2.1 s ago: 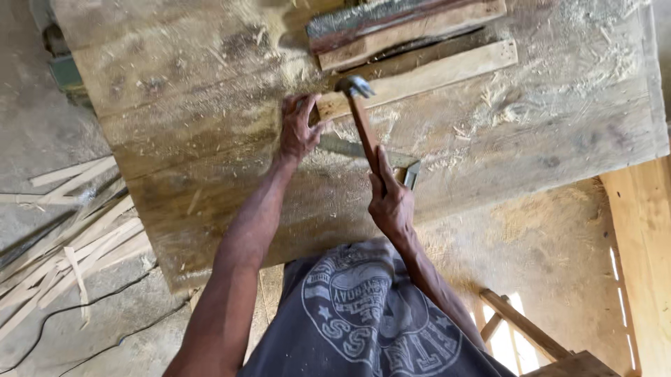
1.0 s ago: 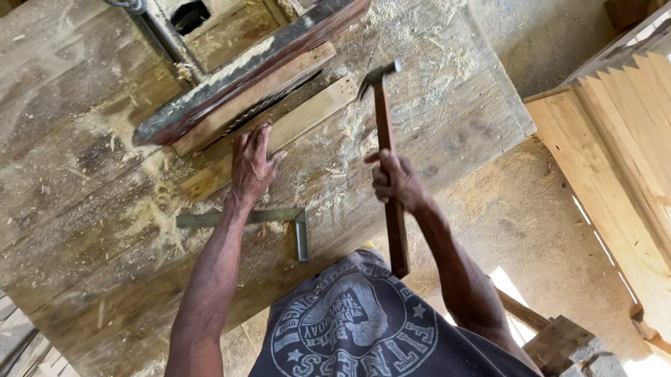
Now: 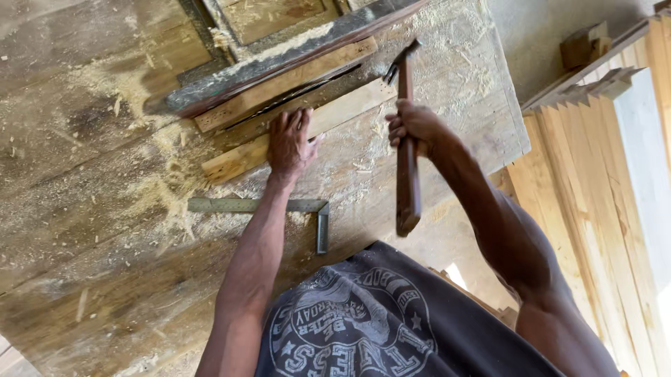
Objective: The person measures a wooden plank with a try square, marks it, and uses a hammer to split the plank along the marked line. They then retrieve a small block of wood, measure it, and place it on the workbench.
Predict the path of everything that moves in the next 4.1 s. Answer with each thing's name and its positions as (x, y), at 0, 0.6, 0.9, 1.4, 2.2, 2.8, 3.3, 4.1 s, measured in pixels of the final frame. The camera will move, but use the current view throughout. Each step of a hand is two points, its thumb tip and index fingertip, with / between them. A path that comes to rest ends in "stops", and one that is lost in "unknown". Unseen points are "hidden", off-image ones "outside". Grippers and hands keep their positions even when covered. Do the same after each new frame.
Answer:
claw hammer with wooden handle: (406, 136) (373, 99) (374, 89) (359, 101) (423, 145) (416, 127) (394, 128) (411, 133)
left hand: (322, 140)/(306, 109) (321, 138)/(306, 108) (318, 140)/(305, 108) (321, 132)/(310, 107) (322, 140)/(310, 109) (323, 138)/(309, 106) (324, 137)/(310, 106) (330, 127)/(313, 97)
right hand: (395, 102)/(389, 115) (379, 76)/(379, 77) (377, 71)/(376, 71) (375, 74)/(370, 77) (415, 120)/(408, 133) (410, 118)/(417, 119) (384, 122)/(401, 92) (407, 109)/(422, 86)

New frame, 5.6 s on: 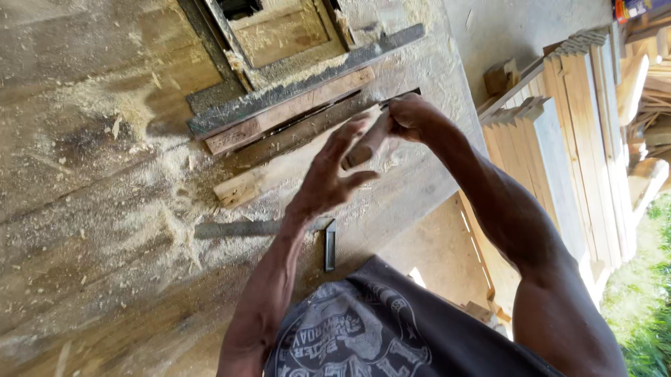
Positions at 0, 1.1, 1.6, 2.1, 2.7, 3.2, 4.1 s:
claw hammer with wooden handle: (377, 130) (344, 109) (380, 113) (432, 146) (429, 154) (400, 160) (422, 155)
left hand: (369, 156)/(346, 107) (318, 143)/(306, 134) (421, 156)/(407, 147) (380, 152)/(365, 120) (342, 143)/(344, 117) (345, 141)/(346, 116) (366, 134)/(358, 103)
right hand: (389, 97)/(384, 107) (410, 79)/(409, 81) (414, 88)/(396, 89) (448, 102)/(431, 119) (421, 101)/(416, 124) (394, 107)/(393, 125) (431, 156)/(440, 129)

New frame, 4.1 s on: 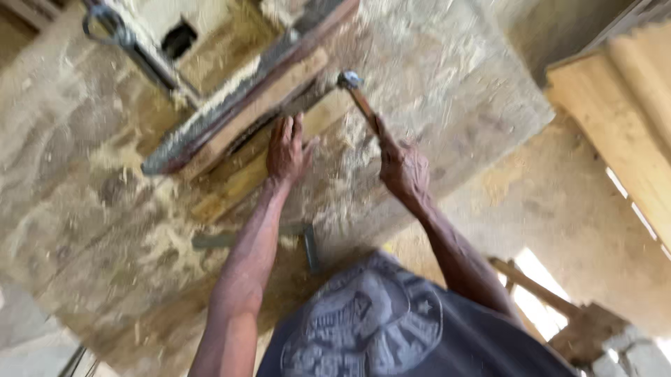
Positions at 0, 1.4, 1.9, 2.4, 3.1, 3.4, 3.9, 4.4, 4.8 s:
claw hammer with wooden handle: (392, 149) (422, 146) (407, 172) (398, 175) (415, 206) (372, 257) hidden hidden hidden
left hand: (321, 139)/(300, 111) (316, 151)/(303, 134) (356, 258)/(350, 248) (440, 280)/(441, 276) (433, 318)/(430, 309) (391, 340)/(388, 327) outside outside outside
right hand: (386, 152)/(384, 119) (411, 160)/(409, 130) (400, 199)/(387, 197) (424, 270)/(417, 268) (387, 211)/(388, 209) (358, 274)/(366, 274) outside outside outside

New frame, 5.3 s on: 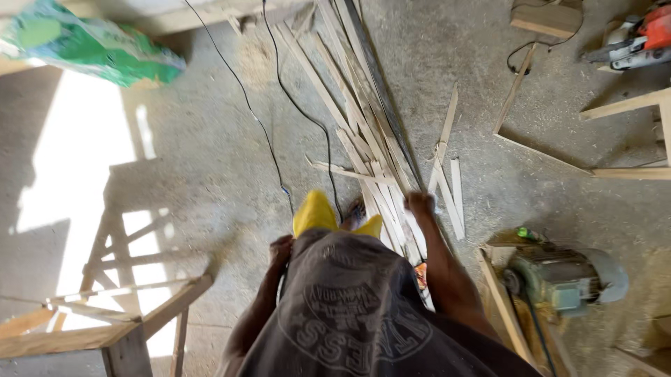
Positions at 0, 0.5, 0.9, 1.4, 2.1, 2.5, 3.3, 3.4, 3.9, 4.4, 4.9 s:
small pale wooden block: hidden hidden hidden outside outside outside outside outside outside outside (327, 185)
left hand: (301, 238)/(299, 235) (294, 105)/(295, 112) (294, 1)/(296, 8) outside outside outside outside outside outside outside (335, 175)/(361, 187)
right hand: (401, 201)/(400, 204) (390, 85)/(386, 90) (392, 24)/(392, 39) outside/(398, 8) outside outside outside outside outside (358, 22)/(344, 15) (313, 203)/(319, 192)

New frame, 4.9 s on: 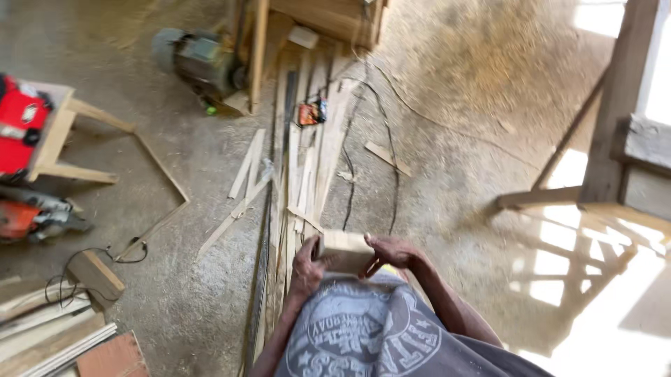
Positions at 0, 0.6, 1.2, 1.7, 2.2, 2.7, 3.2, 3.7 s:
small pale wooden block: (344, 252) (441, 74) outside outside outside outside outside outside
left hand: (334, 255)/(318, 233) (421, 97)/(412, 99) outside outside outside outside outside outside
right hand: (365, 240)/(356, 245) (452, 90)/(447, 92) outside outside outside outside outside outside

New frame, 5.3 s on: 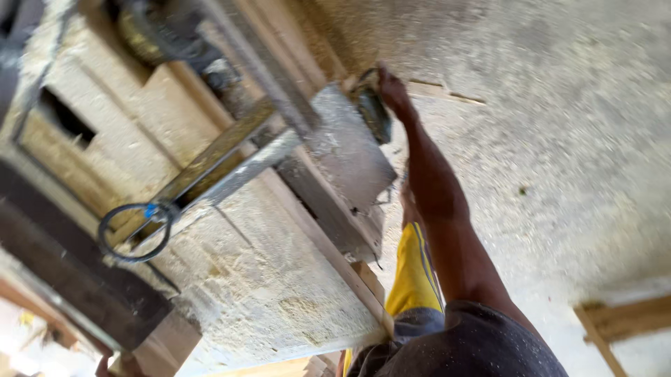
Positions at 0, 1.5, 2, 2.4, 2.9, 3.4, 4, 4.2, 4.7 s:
small pale wooden block: hidden (144, 368) (73, 338) (64, 288) (57, 238) (37, 224) (23, 212) (13, 215) (3, 201)
right hand: (380, 59)/(377, 82) (412, 305)/(407, 294) (263, 349)/(255, 345) (253, 349)/(243, 347) (253, 340)/(245, 337) (256, 337)/(250, 331) (248, 345)/(242, 338) stops

